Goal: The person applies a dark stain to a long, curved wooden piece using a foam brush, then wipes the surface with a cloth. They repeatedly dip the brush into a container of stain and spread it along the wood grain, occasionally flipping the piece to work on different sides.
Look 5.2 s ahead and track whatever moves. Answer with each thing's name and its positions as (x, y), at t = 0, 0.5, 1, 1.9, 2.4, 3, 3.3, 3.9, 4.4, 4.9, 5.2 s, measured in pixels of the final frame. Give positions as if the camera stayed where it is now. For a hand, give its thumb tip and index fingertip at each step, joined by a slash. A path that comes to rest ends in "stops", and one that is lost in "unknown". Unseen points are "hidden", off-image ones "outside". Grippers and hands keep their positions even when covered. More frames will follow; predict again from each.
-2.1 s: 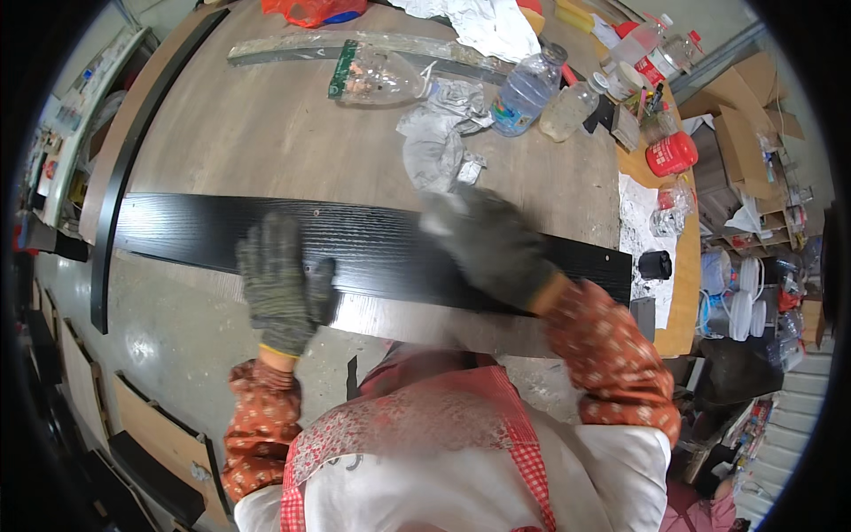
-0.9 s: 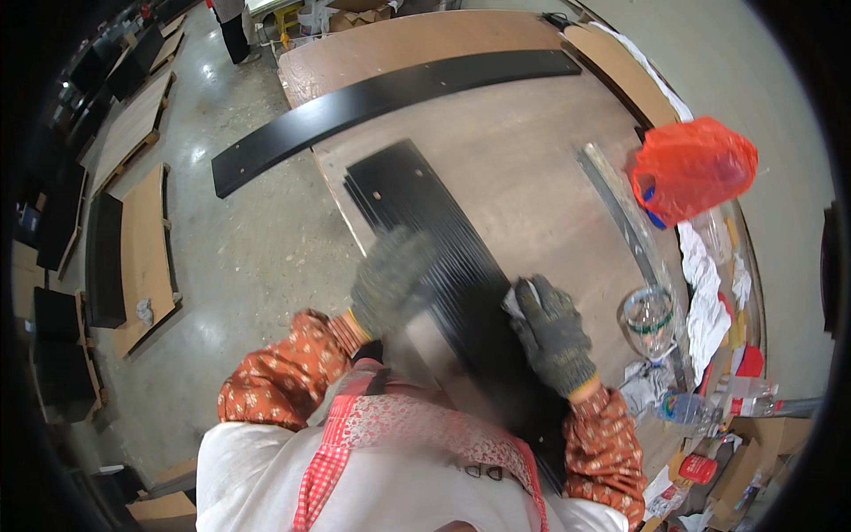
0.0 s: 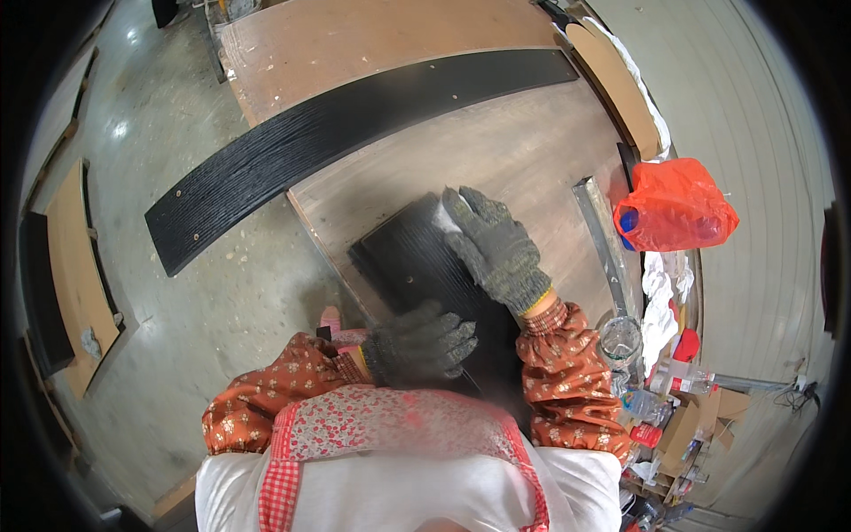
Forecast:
small black and white sanding sponge: (448, 217) (456, 225) (459, 178) (397, 211) (514, 410) (423, 317) (409, 301) (532, 444) (526, 444) (535, 457) (568, 486)
left hand: (457, 362)/(470, 343) (458, 366)/(473, 343) (462, 364)/(479, 334) (450, 346)/(471, 321) (425, 208)/(437, 184) (435, 223)/(442, 215) (438, 237)/(448, 225) (407, 208)/(443, 191) (510, 363)/(526, 353) (500, 357)/(523, 354) (487, 356)/(521, 347)
right hand: (457, 243)/(456, 195) (462, 245)/(456, 201) (462, 192)/(462, 152) (415, 235)/(405, 199) (501, 425)/(527, 399) (408, 340)/(437, 312) (381, 320)/(415, 298) (518, 443)/(541, 439) (511, 439)/(528, 435) (519, 451)/(536, 448) (558, 484)/(568, 484)

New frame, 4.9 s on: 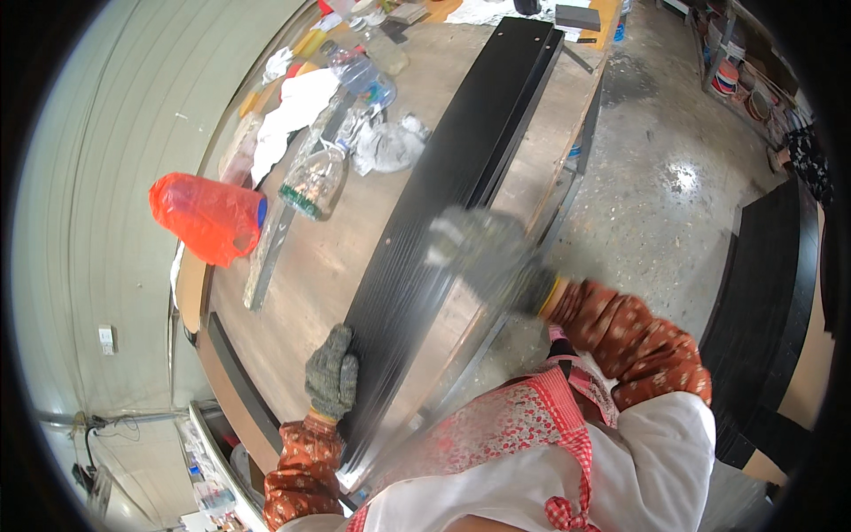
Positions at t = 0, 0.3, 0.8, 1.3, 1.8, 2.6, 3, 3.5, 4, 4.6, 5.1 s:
small black and white sanding sponge: (445, 241) (519, 85) (498, 142) (518, 117) (573, 41) (547, 8) (547, 8) (537, 0) outside (548, 6) (554, 180)
narrow dark putty scraper: hidden hidden hidden hidden hidden hidden outside outside outside (553, 3) (534, 119)
left hand: (351, 360)/(344, 332) (356, 369)/(341, 335) (451, 285)/(410, 217) (443, 293)/(416, 224) (425, 277)/(426, 237) (587, 59)/(576, 35) (561, 5)/outside (563, 24)/(549, 24) (550, 0)/outside (576, 18)/(517, 8) (595, 166)/(516, 197)
right hand: (453, 259)/(438, 240) (526, 99)/(523, 80) (506, 167)/(493, 144) (526, 129)/(521, 117) (581, 58)/(572, 37) outside outside outside outside outside (549, 94)/(536, 108)

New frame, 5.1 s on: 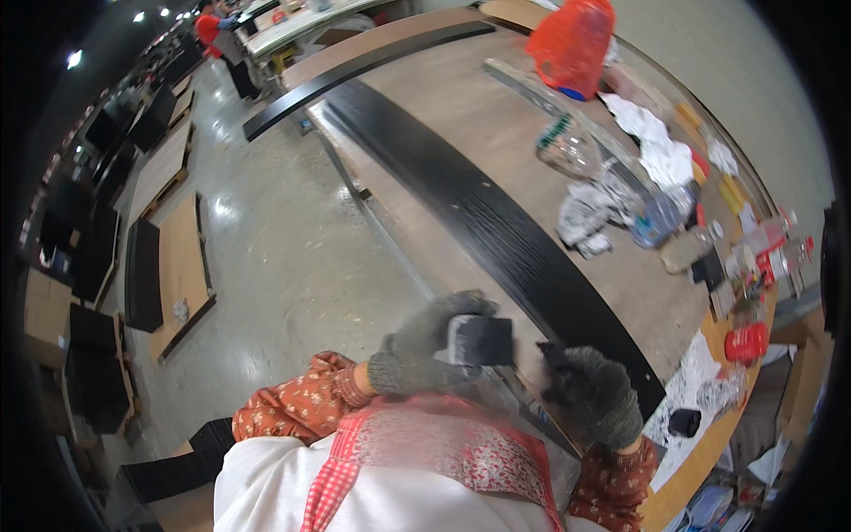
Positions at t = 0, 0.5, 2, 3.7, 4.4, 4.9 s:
small black and white sanding sponge: (480, 340) (304, 258) (334, 99) stops
narrow dark putty scraper: (548, 351) (460, 143) (384, 112) (375, 101) (373, 95) (385, 91)
left hand: (480, 388)/(483, 304) (319, 275)/(288, 245) (342, 113)/(322, 89) (342, 107)/(320, 97) stops
right hand: (567, 378)/(560, 360) (467, 164)/(463, 149) (394, 110)/(384, 106) (384, 106)/(371, 102) (381, 99)/(364, 95) (392, 88)/(392, 97)

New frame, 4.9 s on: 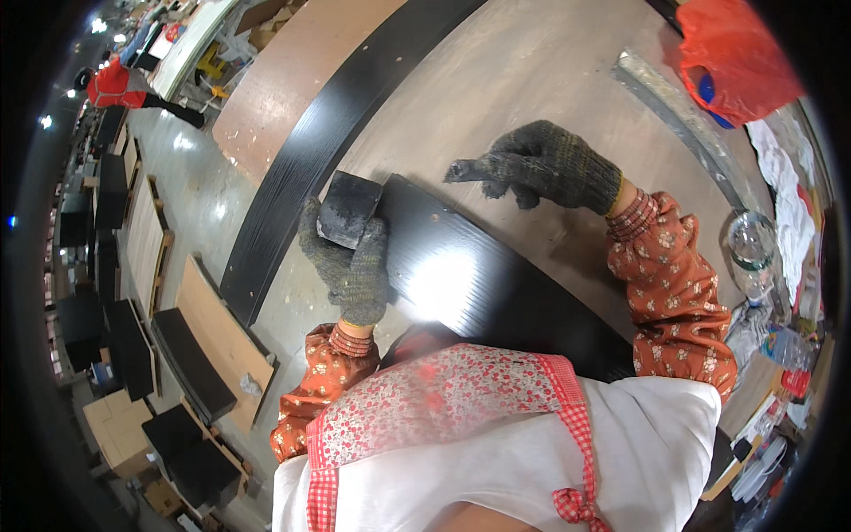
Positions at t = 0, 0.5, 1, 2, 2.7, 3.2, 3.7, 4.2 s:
small black and white sanding sponge: (348, 209) (339, 199) (343, 198) (342, 237) (569, 342) (342, 232) (627, 384) (679, 394)
narrow dark putty scraper: (464, 172) (494, 212) (452, 176) (682, 335) (699, 376) (614, 416) (652, 490) (680, 502)
left hand: (379, 224)/(310, 203) (368, 212)/(307, 192) (373, 209)/(311, 190) (369, 248)/(299, 239) (567, 365)/(558, 342) (365, 258)/(301, 219) (610, 403)/(638, 357) (663, 407)/(696, 375)
right hand: (488, 175)/(482, 182) (521, 236)/(508, 218) (479, 200)/(467, 179) (695, 353)/(685, 341) (694, 395)/(687, 383) (600, 437)/(617, 419) (642, 506)/(642, 489) (671, 511)/(671, 500)

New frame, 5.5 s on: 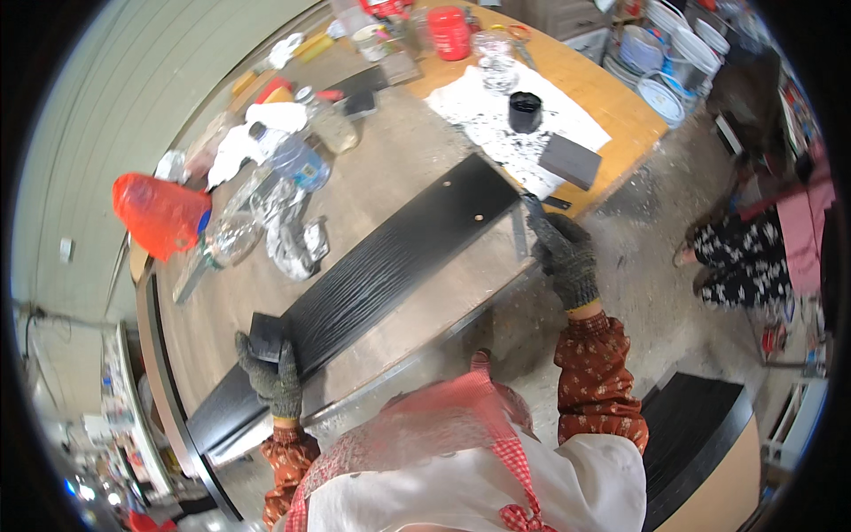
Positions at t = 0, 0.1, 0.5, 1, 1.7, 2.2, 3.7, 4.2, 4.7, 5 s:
small black and white sanding sponge: (267, 336) (269, 335) (356, 321) (277, 379) (259, 382) (267, 361) (197, 426) (146, 378) (190, 385) (193, 385)
narrow dark putty scraper: (533, 207) (537, 204) (552, 201) (506, 213) (536, 137) (445, 116) (170, 409) (173, 416) (205, 441) (206, 441)
left hand: (285, 344)/(239, 333) (289, 342)/(241, 330) (360, 326)/(352, 324) (278, 402)/(267, 379) (280, 386)/(238, 391) (287, 376)/(238, 369) (198, 453)/(193, 414) (200, 421)/(180, 418) (213, 422)/(198, 429) (211, 423)/(198, 430)
right hand: (539, 226)/(534, 221) (545, 225)/(541, 214) (559, 232)/(544, 213) (524, 229)/(510, 249) (544, 161)/(542, 161) (466, 126)/(463, 129) (213, 435)/(197, 423) (149, 392)/(143, 363) (196, 394)/(181, 373) (198, 393)/(184, 375)

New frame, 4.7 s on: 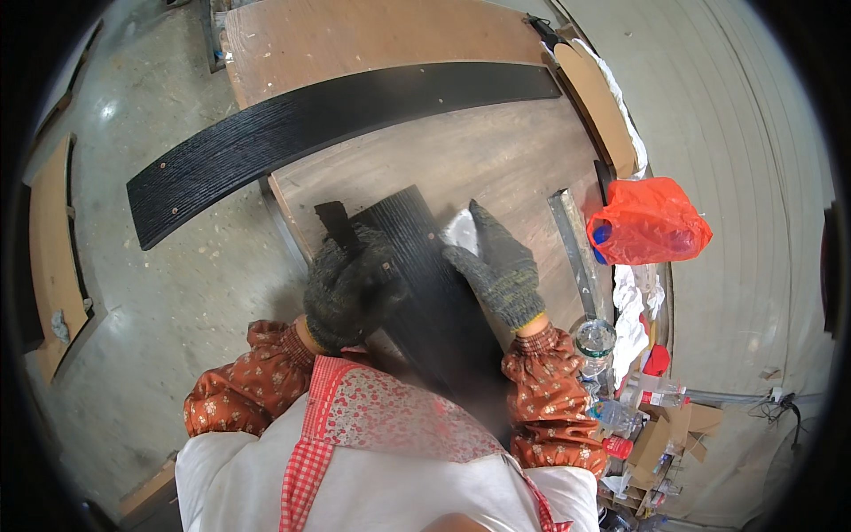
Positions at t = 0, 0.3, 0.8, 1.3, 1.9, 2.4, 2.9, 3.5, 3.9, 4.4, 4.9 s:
small black and white sanding sponge: (461, 231) (464, 246) (458, 233) (435, 187) (509, 317) (437, 148) (433, 163) (404, 250) (510, 439) (456, 421) (540, 520)
narrow dark putty scraper: (338, 226) (339, 233) (338, 244) (337, 241) (325, 223) (204, 253) (214, 290) (235, 270) (290, 286) (443, 362) (541, 422)
left hand: (396, 286)/(385, 249) (399, 289)/(388, 254) (400, 297)/(392, 262) (404, 295)/(399, 262) (403, 288)/(394, 252) (293, 278)/(257, 252) (289, 313)/(259, 292) (309, 311)/(289, 285) (348, 335)/(338, 312) (434, 392)/(453, 375) (496, 443)/(518, 431)
right hand: (450, 253)/(480, 205) (453, 260)/(476, 214) (449, 248)/(472, 208) (427, 206)/(455, 171) (504, 328)/(512, 296) (426, 168)/(450, 125) (430, 177)/(435, 135) (414, 272)/(417, 227) (503, 451)/(526, 433) (445, 441)/(471, 421) (527, 522)/(536, 519)

